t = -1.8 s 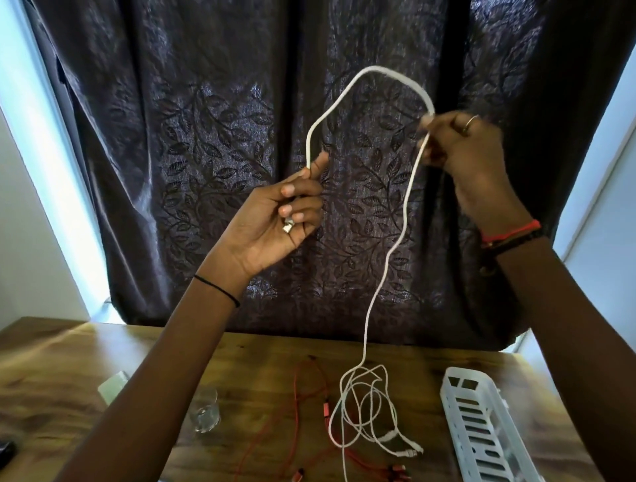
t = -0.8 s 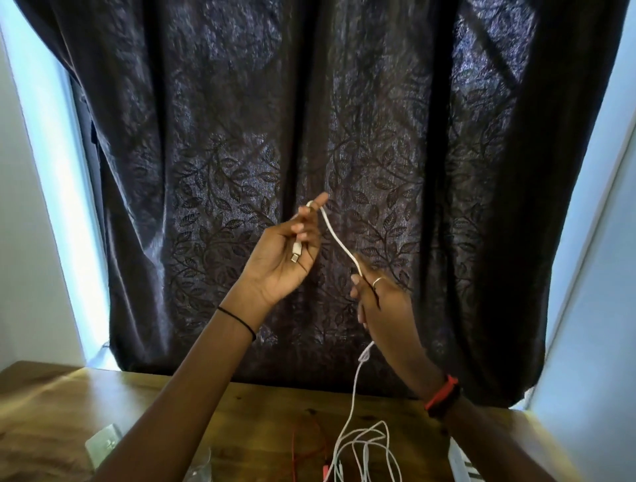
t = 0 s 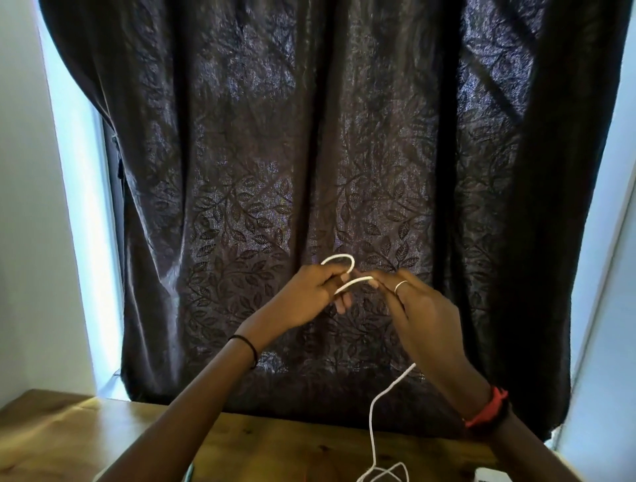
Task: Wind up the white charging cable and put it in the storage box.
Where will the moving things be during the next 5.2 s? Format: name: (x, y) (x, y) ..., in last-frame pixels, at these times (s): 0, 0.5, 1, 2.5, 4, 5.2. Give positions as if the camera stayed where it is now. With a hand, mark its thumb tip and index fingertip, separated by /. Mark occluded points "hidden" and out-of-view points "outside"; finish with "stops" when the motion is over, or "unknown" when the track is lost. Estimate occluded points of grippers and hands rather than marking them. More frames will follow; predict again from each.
white charging cable: (356, 281) (351, 284) (323, 282) (337, 288) (321, 271) (348, 308)
left hand: (346, 275)/(356, 283) (335, 283)/(347, 297) (309, 261)/(329, 247) (330, 284)/(361, 282) (327, 264)/(329, 267) (343, 290)/(365, 285)
right hand: (379, 283)/(369, 270) (366, 272)/(356, 261) (337, 305)/(334, 304) (351, 267)/(344, 266) (342, 296)/(340, 294) (362, 293)/(353, 290)

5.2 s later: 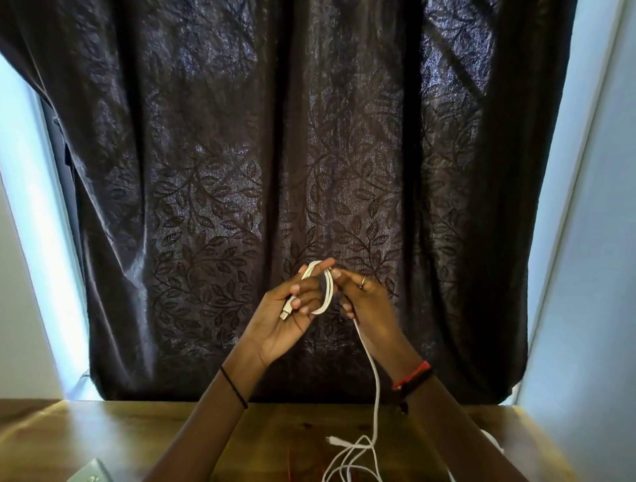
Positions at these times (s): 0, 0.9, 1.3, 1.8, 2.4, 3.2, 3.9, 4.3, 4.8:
white charging cable: (320, 288) (318, 270) (319, 285) (340, 317) (343, 321) (329, 354) (329, 368) (329, 363) (337, 361)
left hand: (314, 271)/(336, 264) (327, 263)/(335, 264) (333, 292)/(331, 288) (336, 314)/(349, 311) (340, 327)/(358, 329) (317, 350)/(338, 343) (314, 353)/(325, 356) (317, 345)/(333, 346) (325, 346)/(340, 339)
right hand: (334, 272)/(325, 271) (325, 323)/(317, 320) (343, 324)/(338, 322) (360, 323)/(355, 314) (354, 312)/(345, 294) (330, 342)/(325, 325) (335, 362)/(337, 331) (330, 358)/(334, 323) (350, 336)/(346, 341)

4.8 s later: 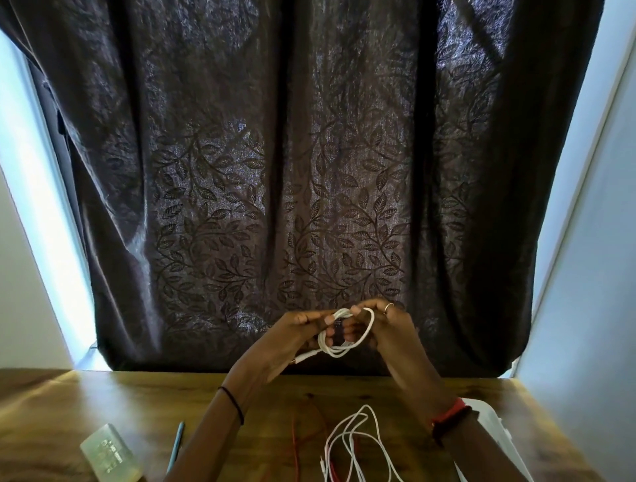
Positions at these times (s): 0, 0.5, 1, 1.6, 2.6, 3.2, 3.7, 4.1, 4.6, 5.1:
white charging cable: (343, 333) (324, 337) (337, 333) (336, 337) (341, 327) (342, 337) (343, 338) (340, 343) (335, 351) (343, 353)
left hand: (331, 318)/(346, 312) (312, 322)/(325, 323) (322, 325)/(330, 323) (326, 332)/(336, 334) (329, 326)/(332, 311) (326, 326)/(328, 321) (330, 337)/(331, 327) (332, 351)/(334, 342) (326, 357)/(319, 334) (333, 361)/(335, 342)
right hand: (356, 309)/(352, 314) (367, 322)/(358, 324) (355, 322)/(354, 346) (343, 332)/(340, 342) (345, 337)/(347, 328) (363, 339)/(353, 341) (369, 336)/(368, 335) (351, 341)/(351, 339) (347, 351)/(350, 341) (350, 355)/(337, 348)

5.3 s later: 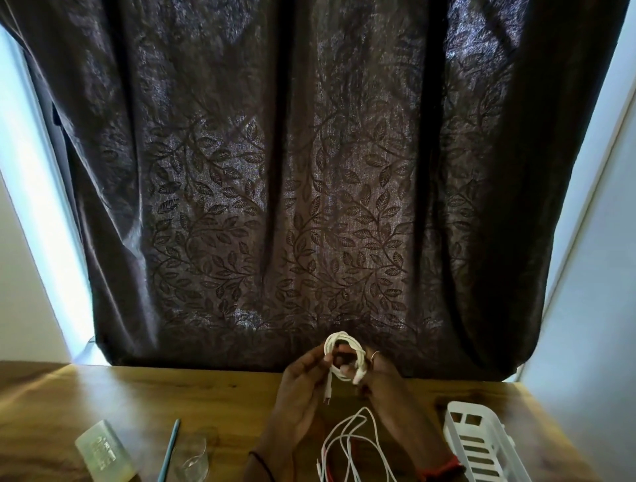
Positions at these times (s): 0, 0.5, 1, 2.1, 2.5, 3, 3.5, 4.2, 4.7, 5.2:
white charging cable: (344, 358) (334, 360) (333, 361) (334, 371) (348, 371) (345, 375) (342, 377) (346, 377) (352, 402) (358, 392)
left hand: (329, 361)/(337, 348) (318, 361)/(323, 350) (326, 367)/(331, 359) (325, 378)/(336, 381) (335, 379)/(343, 372) (334, 391)/(342, 384) (343, 396)/(344, 377) (341, 369)/(347, 377) (346, 393)/(351, 399) (346, 387)/(361, 387)
right hand: (340, 375)/(340, 352) (345, 402)/(340, 385) (352, 373)/(352, 365) (342, 376)/(347, 364) (336, 372)/(343, 362) (331, 383)/(349, 365) (354, 373)/(355, 368) (366, 342)/(352, 345) (351, 395)/(351, 381) (344, 379)/(346, 359)

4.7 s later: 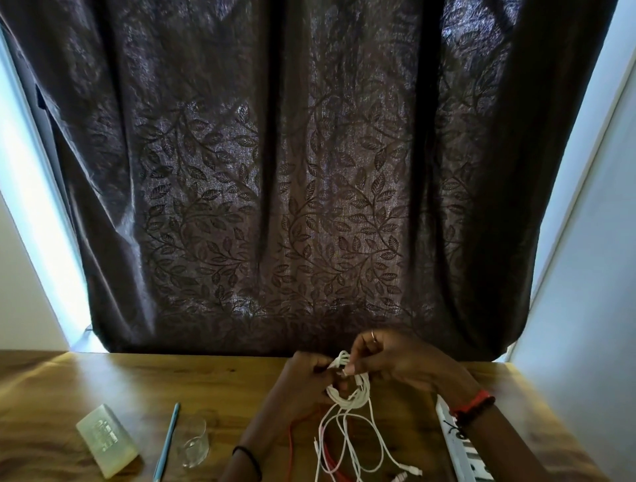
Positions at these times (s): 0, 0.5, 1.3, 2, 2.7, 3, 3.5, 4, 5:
white charging cable: (348, 381) (354, 371) (359, 346) (353, 364) (359, 360) (374, 366) (393, 378) (457, 393) (454, 415)
left hand: (342, 373)/(348, 378) (343, 367)/(357, 366) (344, 347)/(357, 338) (337, 367)/(347, 356) (344, 362)/(351, 340) (372, 372)/(367, 356) (376, 374)/(387, 375) (445, 399)/(443, 397) (451, 426)/(436, 413)
right hand: (347, 374)/(347, 360) (340, 360)/(343, 341) (349, 333)/(347, 317) (363, 366)/(359, 347) (368, 361)/(359, 351) (379, 351)/(373, 351) (404, 378)/(399, 368) (472, 394)/(473, 392) (464, 394)/(459, 396)

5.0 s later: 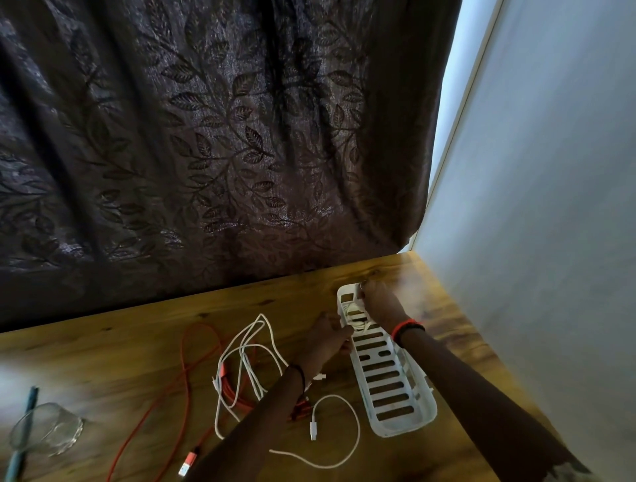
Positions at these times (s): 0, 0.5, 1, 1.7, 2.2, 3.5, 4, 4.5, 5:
white charging cable: (356, 316) (345, 313) (344, 307) (342, 315) hidden hidden hidden hidden hidden
white charging cable: (253, 383) (253, 383) (253, 383) (252, 404) (215, 415) (154, 345) (156, 290) (159, 208) (157, 261)
white slotted plastic storage box: (384, 366) (370, 366) (336, 418) stops
left hand: (351, 329)/(340, 318) (339, 321)/(330, 313) (301, 345)/(306, 343) (271, 319)/(271, 323) (196, 209)/(201, 211) outside/(76, 84) (34, 45)/(112, 36) (111, 104)/(132, 115) (76, 133)/(73, 175)
right hand: (366, 295)/(362, 296) (373, 305)/(371, 292) (348, 305)/(343, 296) (304, 343)/(308, 329) (201, 266)/(192, 253) (117, 43)/(104, 27) (144, 179)/(145, 186) (141, 189)/(130, 185) (121, 137)/(99, 129)

